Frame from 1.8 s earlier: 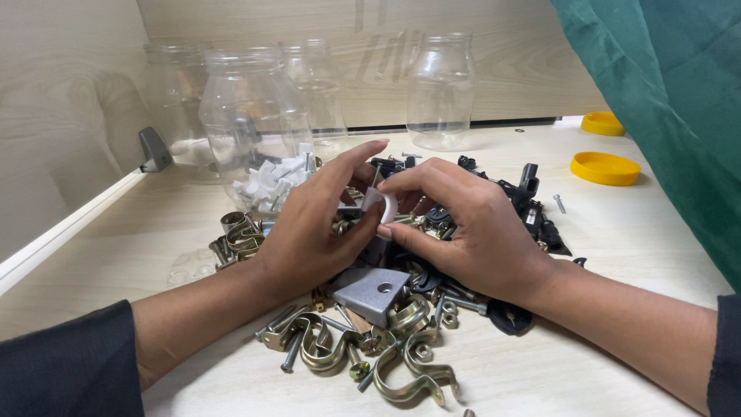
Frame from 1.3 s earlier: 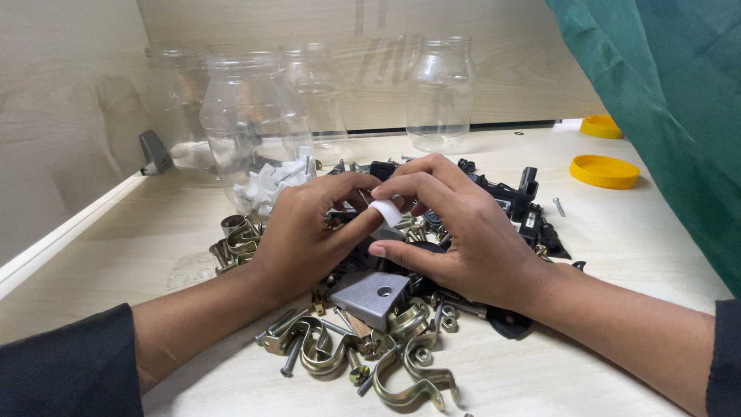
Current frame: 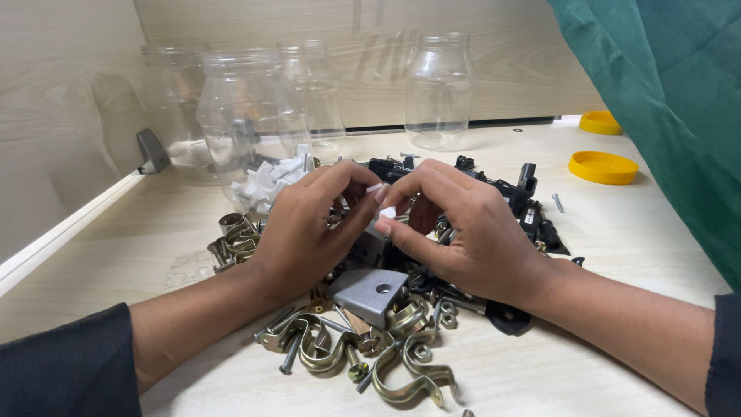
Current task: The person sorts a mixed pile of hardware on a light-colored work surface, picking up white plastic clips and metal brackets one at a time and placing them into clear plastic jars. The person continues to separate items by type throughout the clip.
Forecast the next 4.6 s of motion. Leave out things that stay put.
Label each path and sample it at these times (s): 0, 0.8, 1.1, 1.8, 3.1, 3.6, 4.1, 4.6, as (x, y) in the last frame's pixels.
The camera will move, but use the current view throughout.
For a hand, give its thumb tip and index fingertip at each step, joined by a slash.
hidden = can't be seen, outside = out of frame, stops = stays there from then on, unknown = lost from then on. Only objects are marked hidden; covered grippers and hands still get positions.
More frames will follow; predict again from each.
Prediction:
white plastic cable clip: (383, 204) (392, 186) (394, 184) (383, 183) (393, 194) (407, 172) (426, 161) (447, 140)
clear plastic jar holding white clips: (255, 133) (255, 133) (255, 133) (255, 133) (269, 128) (328, 119) (344, 130) (359, 136)
left hand: (381, 198)/(372, 185) (377, 194)/(391, 160) (393, 216)/(391, 200) (378, 196)/(366, 155) (309, 162)/(204, 105) (351, 189)/(283, 92) (352, 195)/(310, 96) (345, 200)/(331, 104)
right hand: (384, 230)/(392, 208) (399, 201)/(396, 170) (411, 190)/(415, 165) (404, 194)/(410, 185) (403, 206)/(416, 202) (404, 198)/(413, 183) (422, 174)/(426, 158) (440, 152)/(447, 127)

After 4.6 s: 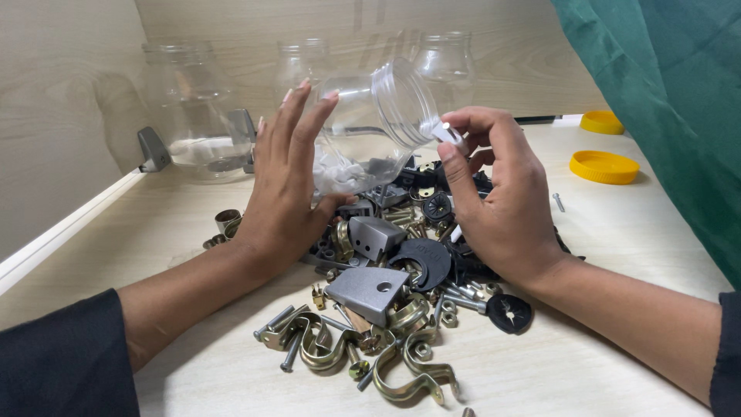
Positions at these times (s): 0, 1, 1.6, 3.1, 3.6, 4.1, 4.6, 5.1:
clear plastic jar holding white clips: (359, 131) (372, 131) (341, 128) (288, 125) stops
left hand: (344, 196)/(331, 98) (361, 202)/(345, 107) (350, 191)/(307, 93) (357, 196)/(347, 130) (367, 212)/(376, 175) (375, 214)/(384, 197) (378, 216)/(385, 210) (354, 218)/(378, 195)
right hand: (440, 148)/(448, 122) (447, 159)/(420, 128) (432, 176)/(411, 114) (409, 222)/(398, 220) (410, 227)/(405, 208) (425, 219)/(409, 210) (419, 224)/(402, 217) (435, 196)/(406, 195)

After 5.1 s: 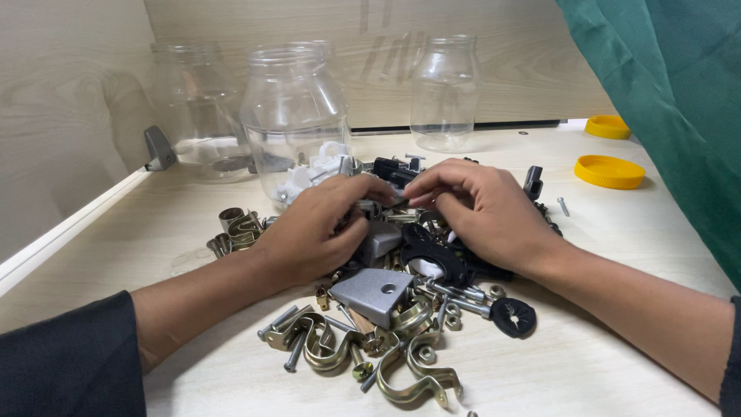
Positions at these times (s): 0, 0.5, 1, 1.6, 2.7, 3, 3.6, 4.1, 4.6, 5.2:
clear plastic jar holding white clips: (295, 129) (281, 120) (277, 124) (277, 124) (277, 124) (278, 124) (280, 122) (289, 118) (338, 128) (366, 138)
white plastic cable clip: hidden (466, 236) (466, 236) (387, 209) (411, 176) (412, 184) (404, 193) (411, 179) (440, 139) (413, 156)
left hand: (358, 221)/(382, 198) (333, 180)/(344, 162) (352, 201)/(366, 177) (381, 224)/(382, 191) (373, 194)/(372, 175) (317, 153)/(210, 100) (315, 157)/(219, 118) (329, 170)/(228, 106) (348, 200)/(283, 98) (344, 205)/(319, 96)
right hand: (439, 199)/(410, 197) (459, 190)/(448, 183) (448, 210)/(455, 206) (399, 210)/(403, 204) (406, 200)/(404, 175) (405, 201)/(400, 167) (399, 214)/(403, 198) (408, 198)/(408, 187) (436, 162)/(443, 150) (416, 178)/(410, 154)

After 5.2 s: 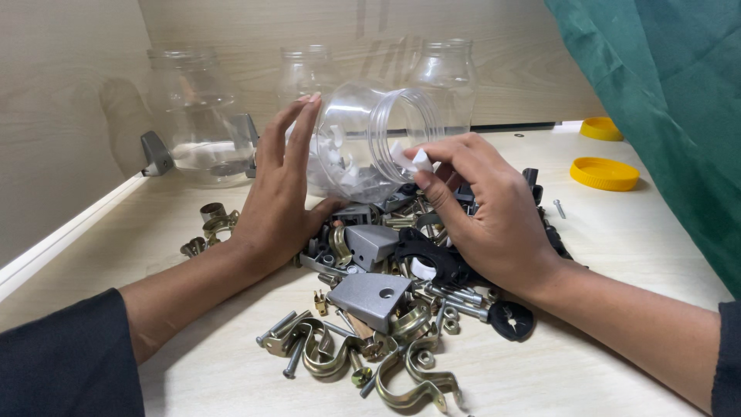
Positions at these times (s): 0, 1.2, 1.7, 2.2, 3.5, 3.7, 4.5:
clear plastic jar holding white clips: (365, 141) (339, 128) (300, 126) stops
left hand: (343, 208)/(318, 100) (349, 203)/(281, 99) (335, 170)/(237, 122) (358, 196)/(346, 136) (371, 216)/(377, 180) (366, 207)/(375, 179) (364, 209)/(374, 188)
right hand: (414, 181)/(408, 157) (427, 186)/(410, 135) (427, 192)/(418, 166) (415, 214)/(410, 210) (412, 216)/(404, 208) (417, 217)/(407, 206) (408, 253)/(429, 251)

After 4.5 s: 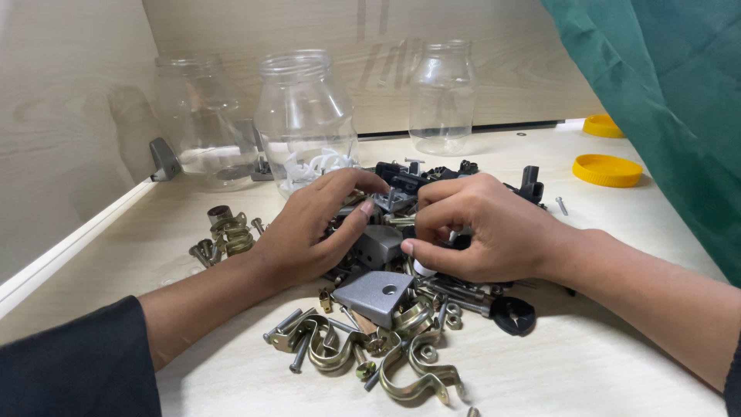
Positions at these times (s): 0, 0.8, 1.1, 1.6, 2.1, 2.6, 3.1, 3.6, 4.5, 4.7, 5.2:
white plastic cable clip: (423, 268) (412, 262) (408, 260) (398, 221) (391, 210) (387, 205) (387, 204) (389, 200) (398, 203) stops
left hand: (369, 209)/(378, 188) (370, 213)/(381, 192) (371, 213)/(380, 191) (377, 216)/(383, 192) (379, 220)/(381, 196) (383, 218)/(389, 169) (382, 218)/(386, 188) (380, 215)/(380, 190) (377, 222)/(379, 211) (385, 231)/(386, 210) (386, 234)/(383, 218)
right hand: (412, 252)/(433, 250) (414, 268)/(424, 258) (412, 276)/(417, 262) (404, 225)/(407, 233) (406, 200)/(392, 214) (404, 213)/(395, 196) (404, 204)/(400, 185) (397, 215)/(395, 202) (397, 216)/(400, 188) (398, 214)/(393, 201) (394, 223)/(390, 194)

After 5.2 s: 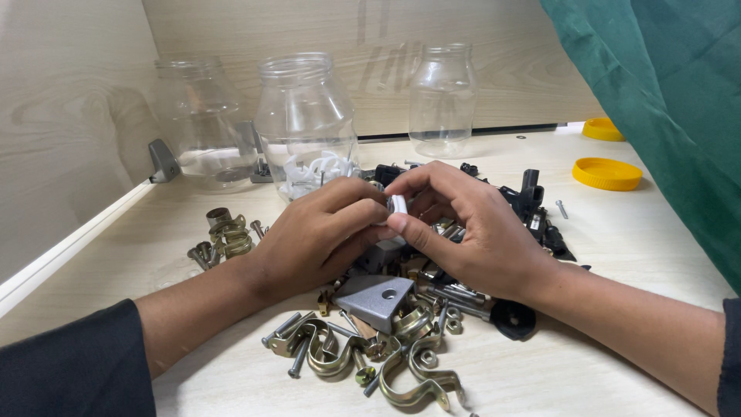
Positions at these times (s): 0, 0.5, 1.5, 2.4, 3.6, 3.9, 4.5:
left hand: (387, 236)/(384, 220) (375, 222)/(380, 201) (386, 232)/(388, 190) (387, 231)/(381, 200) (382, 226)/(378, 193) (377, 210)/(378, 192) (374, 209)/(380, 192)
right hand: (395, 225)/(392, 197) (394, 229)/(385, 197) (402, 219)/(394, 190) (400, 213)/(411, 217) (400, 212)/(402, 198) (397, 216)/(410, 193) (389, 237)/(400, 208)

